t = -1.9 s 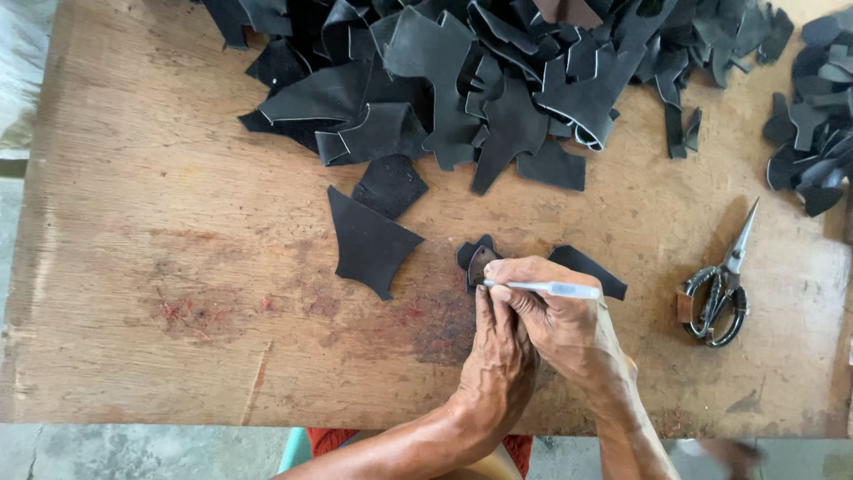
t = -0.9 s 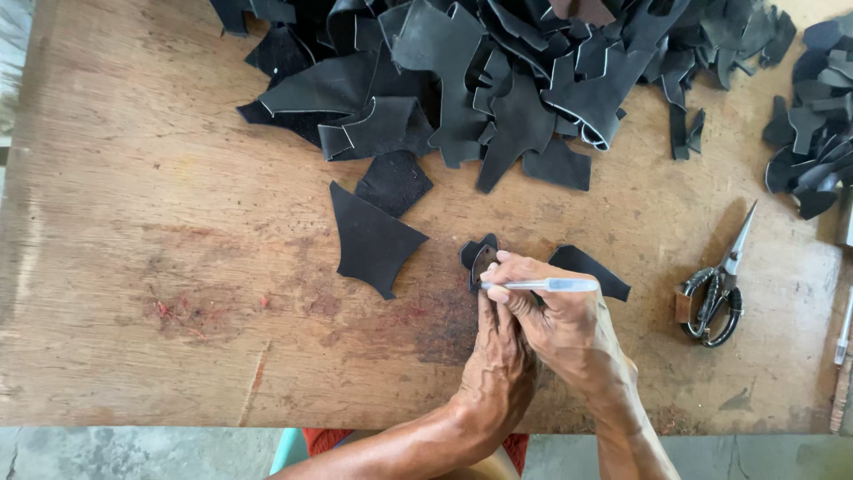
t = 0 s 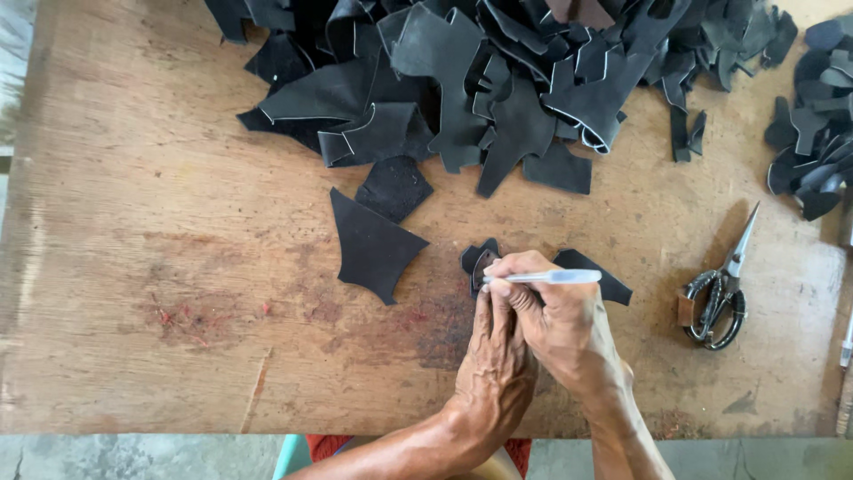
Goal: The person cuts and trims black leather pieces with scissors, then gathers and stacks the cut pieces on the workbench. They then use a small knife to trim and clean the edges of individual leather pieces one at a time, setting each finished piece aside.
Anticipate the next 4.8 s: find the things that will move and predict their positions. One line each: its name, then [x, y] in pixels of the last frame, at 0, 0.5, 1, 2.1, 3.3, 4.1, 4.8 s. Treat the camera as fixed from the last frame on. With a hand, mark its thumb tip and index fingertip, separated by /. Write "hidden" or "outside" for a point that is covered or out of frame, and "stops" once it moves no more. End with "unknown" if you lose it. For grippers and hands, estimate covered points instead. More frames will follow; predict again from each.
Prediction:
white pen with translucent cap: [544, 277] [554, 255] [551, 258] [561, 273] [565, 292] [576, 302] [570, 300]
flat brown metal template: [485, 271] [484, 266] [478, 265] [475, 270] [469, 268] [485, 275] [500, 281]
long zigzag black leather piece: [537, 273] [533, 275] [526, 277] [518, 287] [512, 292] stops
left hand: [519, 371]/[513, 321] [511, 354]/[511, 294] [492, 347]/[505, 291] [495, 346]/[499, 296] [484, 336]/[490, 286] [459, 283]/[488, 275] [471, 269]/[497, 274]
right hand: [497, 282]/[496, 270] [506, 258]/[501, 249] [502, 256]/[500, 243] [512, 269]/[509, 256] [520, 283]/[517, 268] [529, 296]/[527, 282] [522, 297]/[523, 285]

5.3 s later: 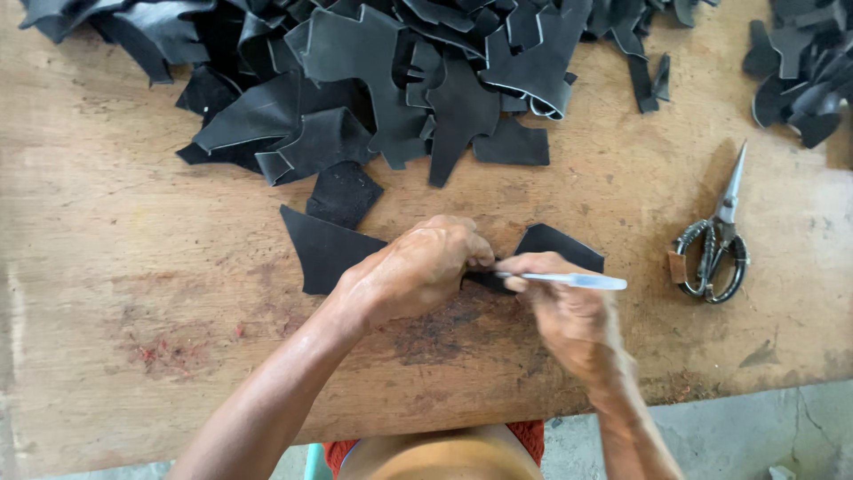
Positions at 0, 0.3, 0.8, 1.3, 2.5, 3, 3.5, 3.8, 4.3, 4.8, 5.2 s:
white pen with translucent cap: [560, 279] [547, 279] [535, 279] [532, 274] [584, 259] [476, 252] [491, 243] [463, 248] [511, 192] [577, 250] [658, 275]
flat brown metal template: hidden hidden hidden hidden [485, 261] [463, 257] [474, 231] [467, 224] [499, 187] [543, 244] [612, 262]
right hand: [518, 278]/[507, 267] [502, 276]/[496, 266] [486, 285]/[484, 270] [480, 282]/[477, 272] [541, 265]/[528, 260] [479, 275]/[492, 254] [495, 268]/[511, 259] [479, 254]/[488, 222] [521, 210]/[530, 218] [560, 273]/[569, 275] [623, 290]/[632, 284]

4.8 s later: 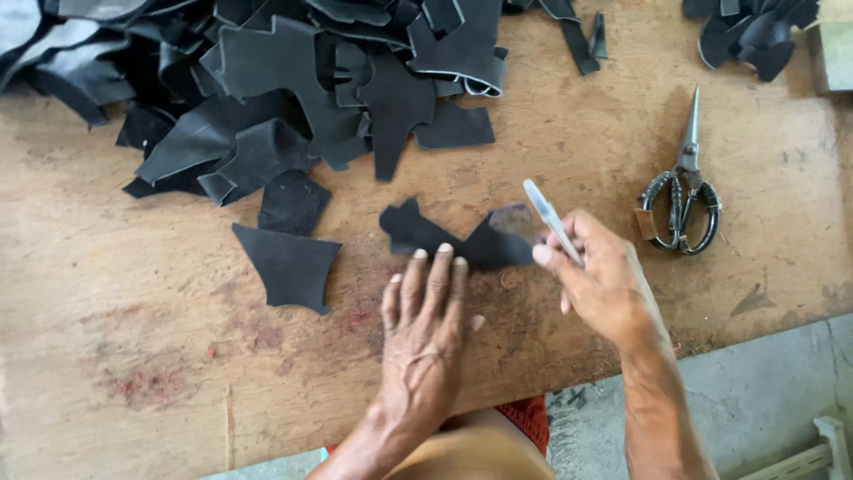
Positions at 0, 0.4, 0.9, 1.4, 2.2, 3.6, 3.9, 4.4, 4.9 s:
white pen with translucent cap: [554, 224] [639, 236] [536, 256] [539, 241] [598, 265] [503, 268] [510, 259] [660, 211] [652, 217]
flat brown metal template: [520, 224] [592, 230] [502, 255] [512, 242] [536, 253] [480, 269] [476, 268] [591, 236] [584, 243]
long zigzag black leather piece: [464, 248] [464, 252] [458, 260] [458, 261] [458, 253] [492, 291] [494, 290] [490, 283] [489, 271]
left hand: [476, 317]/[458, 261] [483, 335]/[480, 279] [525, 350]/[510, 280] [451, 324]/[448, 287] [433, 273]/[443, 239] [444, 304]/[464, 271] [447, 276]/[451, 250] [505, 354]/[488, 289] [439, 349]/[458, 326]
right hand: [540, 250]/[551, 250] [607, 257]/[615, 249] [534, 271]/[534, 265] [533, 260]/[536, 253] [568, 276]/[568, 263] [500, 282]/[509, 277] [506, 281]/[508, 272] [625, 240]/[626, 236] [623, 243]/[627, 233]

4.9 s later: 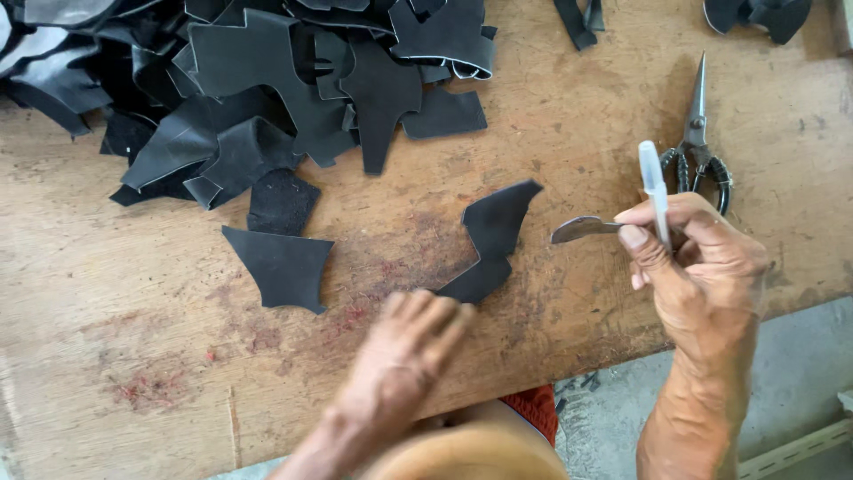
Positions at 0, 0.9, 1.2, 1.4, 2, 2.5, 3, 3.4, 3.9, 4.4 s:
white pen with translucent cap: [657, 197] [678, 195] [578, 222] [508, 256] [489, 260] [519, 265] [516, 256] [509, 258] [515, 253] [542, 259]
flat brown metal template: [586, 228] [601, 216] [521, 242] [472, 277] [464, 278] [481, 275] [483, 259] [478, 260] [478, 258] [474, 264]
long zigzag black leather piece: [490, 260] [422, 271] [430, 272] [436, 270] [435, 272] [438, 268] [436, 267] stops
left hand: [443, 340]/[461, 317] [366, 259]/[412, 226] [484, 356]/[470, 298] [481, 348]/[471, 294] [470, 359]/[470, 311] [472, 356]/[470, 306] [480, 360]/[472, 312] [452, 357]/[457, 319] [487, 343]/[474, 287] [498, 344]/[479, 279]
right hand: [627, 226]/[631, 215] [646, 224]/[650, 215] [566, 252]/[562, 245] [510, 280]/[509, 264] [492, 276]/[499, 269] [514, 285]/[520, 289] [513, 269]/[520, 269] [508, 272]/[515, 271] [513, 269]/[522, 270] [518, 288]/[523, 274]

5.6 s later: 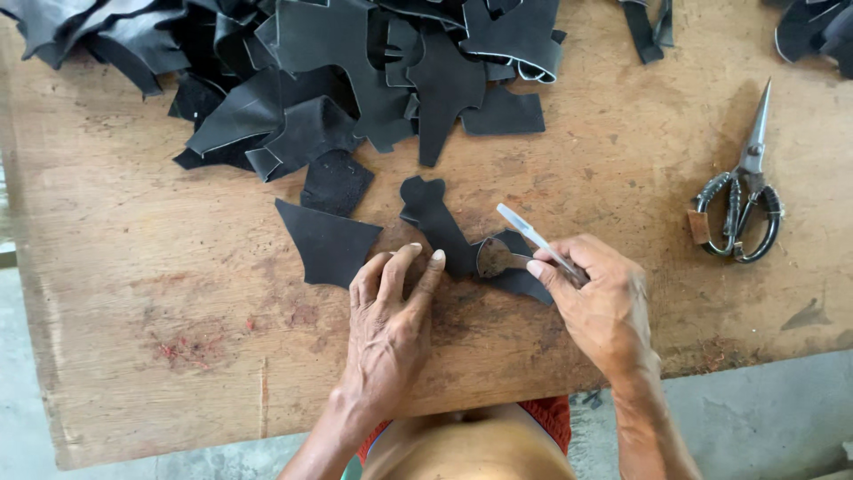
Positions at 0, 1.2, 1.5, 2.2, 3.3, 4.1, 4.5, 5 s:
white pen with translucent cap: [540, 241] [686, 219] [668, 216] [583, 217] [494, 212] [515, 206] stops
flat brown metal template: [500, 259] [613, 243] [602, 239] [536, 244] [469, 258] stops
long zigzag black leather piece: [469, 259] [509, 259] [502, 268] [494, 260] [490, 247] stops
pointed shield-shaped black leather piece: [328, 244] [328, 244] [328, 244] [320, 242] [290, 247] stops
left hand: [412, 309]/[439, 256] [525, 318]/[497, 232] [543, 343]/[510, 281] [407, 264]/[434, 242] [446, 272]/[404, 234] [446, 274]/[425, 229] [445, 276]/[431, 234] [446, 279]/[448, 248]
right hand: [533, 267]/[542, 256] [656, 260]/[662, 254] [640, 252]/[643, 247] [577, 253]/[576, 245] [503, 248]/[511, 240] [509, 249]/[519, 235] stops

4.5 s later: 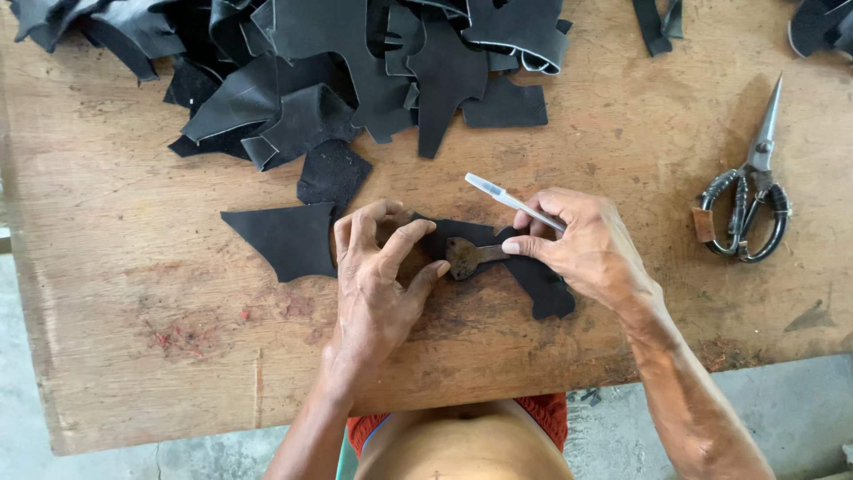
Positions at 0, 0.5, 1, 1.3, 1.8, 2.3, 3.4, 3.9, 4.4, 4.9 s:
white pen with translucent cap: [514, 201] [518, 204] [515, 207] [504, 211] [509, 230] [511, 226] [521, 230] [530, 230] [551, 224] [535, 237]
long zigzag black leather piece: [489, 244] [491, 243] [492, 243] [490, 242] [502, 257] stops
left hand: [444, 270]/[431, 227] [445, 273]/[447, 242] [446, 277]/[456, 250] [424, 281]/[460, 259] [427, 299]/[462, 265] [487, 318]/[487, 260] [443, 271]/[451, 228] [458, 275]/[464, 224] stops
right hand: [507, 248]/[519, 229] [509, 248]/[522, 229] [508, 250]/[511, 224] [506, 253]/[508, 231] [504, 269]/[516, 245] [508, 263]/[519, 241] [508, 272]/[519, 252] [522, 271]/[529, 255] [532, 262]/[537, 250] [522, 276]/[535, 259]

